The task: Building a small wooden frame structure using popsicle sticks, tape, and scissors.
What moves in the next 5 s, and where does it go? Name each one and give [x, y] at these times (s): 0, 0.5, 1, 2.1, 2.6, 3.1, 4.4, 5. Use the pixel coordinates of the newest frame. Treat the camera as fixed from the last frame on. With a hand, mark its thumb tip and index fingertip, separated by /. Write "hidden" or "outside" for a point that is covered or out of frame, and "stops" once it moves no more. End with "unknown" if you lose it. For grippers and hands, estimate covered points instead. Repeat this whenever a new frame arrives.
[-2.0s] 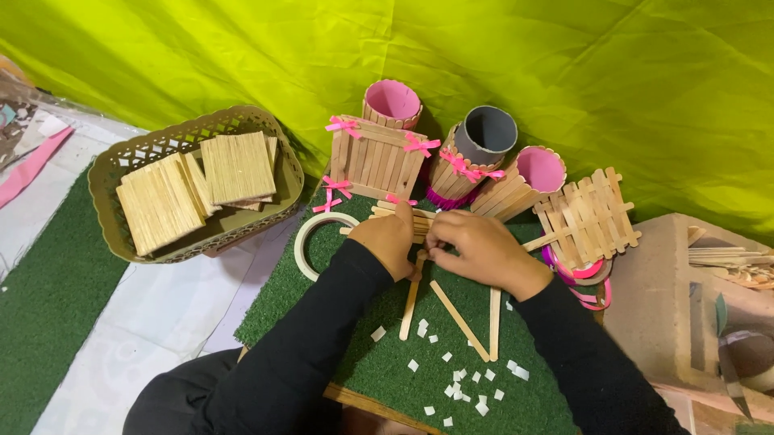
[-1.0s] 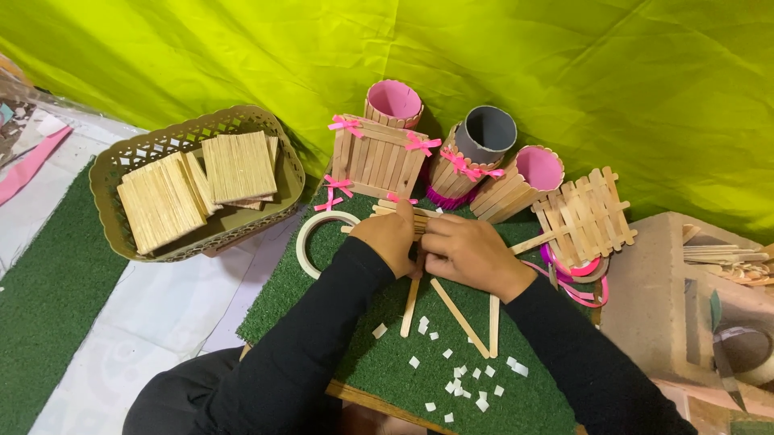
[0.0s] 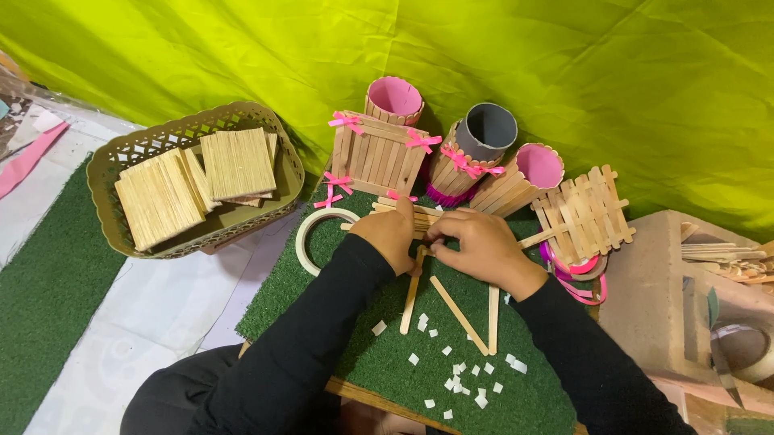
U-shaped popsicle stick frame: [412, 292] [412, 293] [413, 292] [454, 258] [454, 258] [461, 261] [506, 230] [526, 264]
left hand: [409, 262]/[401, 222] [407, 260]/[401, 222] [414, 266]/[404, 230] [417, 247]/[418, 239] [423, 251]/[424, 249] [441, 236]/[440, 222] [473, 274]/[486, 237] [499, 327]/[510, 294]
right hand: [438, 248]/[435, 243] [428, 248]/[439, 246] [430, 257]/[438, 253] [466, 297]/[464, 292] [479, 308]/[476, 295] [488, 305]/[487, 294] [558, 272]/[578, 272] [534, 301]/[548, 302]

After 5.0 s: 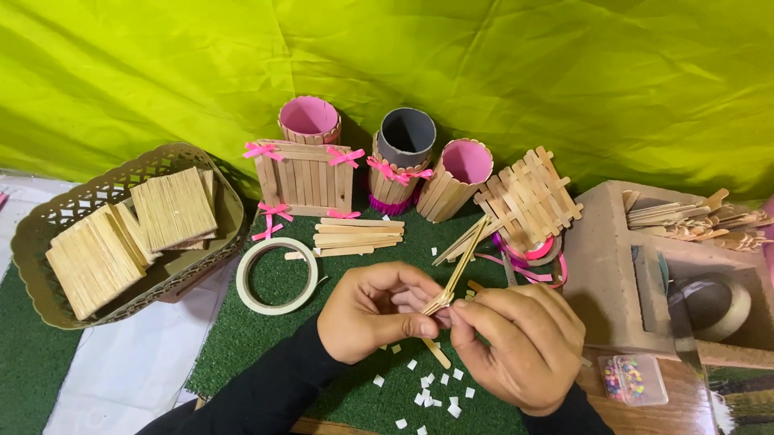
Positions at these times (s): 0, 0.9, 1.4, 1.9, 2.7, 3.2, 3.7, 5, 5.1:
U-shaped popsicle stick frame: [464, 260] [462, 259] [434, 222] [417, 231] [361, 268] [372, 299] [380, 299] [408, 324] [408, 324]
left hand: [431, 334]/[439, 297] [414, 318]/[422, 282] [361, 275]/[372, 242] [360, 224]/[386, 224] [412, 281]/[424, 261] [416, 296]/[424, 278] [418, 294]/[425, 273] [424, 303]/[434, 286] [423, 302]/[432, 285]
right hand: [457, 302]/[464, 303] [461, 317]/[472, 321] [519, 267]/[545, 232] [461, 275]/[458, 250] [436, 286]/[440, 263] [430, 292]/[435, 281] [432, 288]/[442, 284] [439, 294]/[448, 289] [447, 292]/[447, 288]

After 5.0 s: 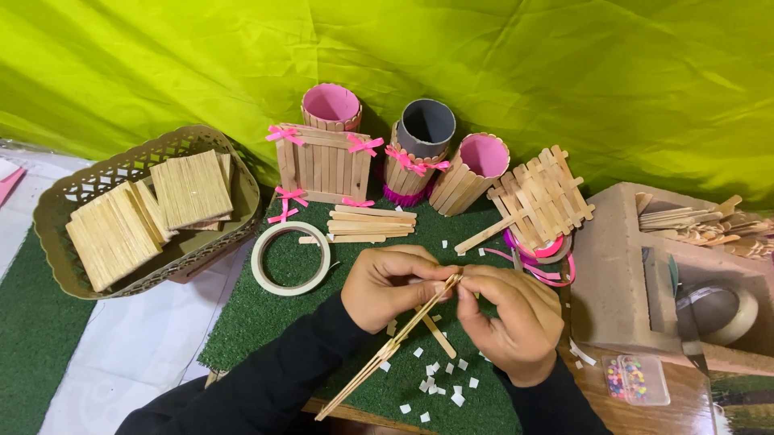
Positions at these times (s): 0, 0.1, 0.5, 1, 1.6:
U-shaped popsicle stick frame: [421, 314] [421, 314] [436, 315] [421, 303] [407, 303]

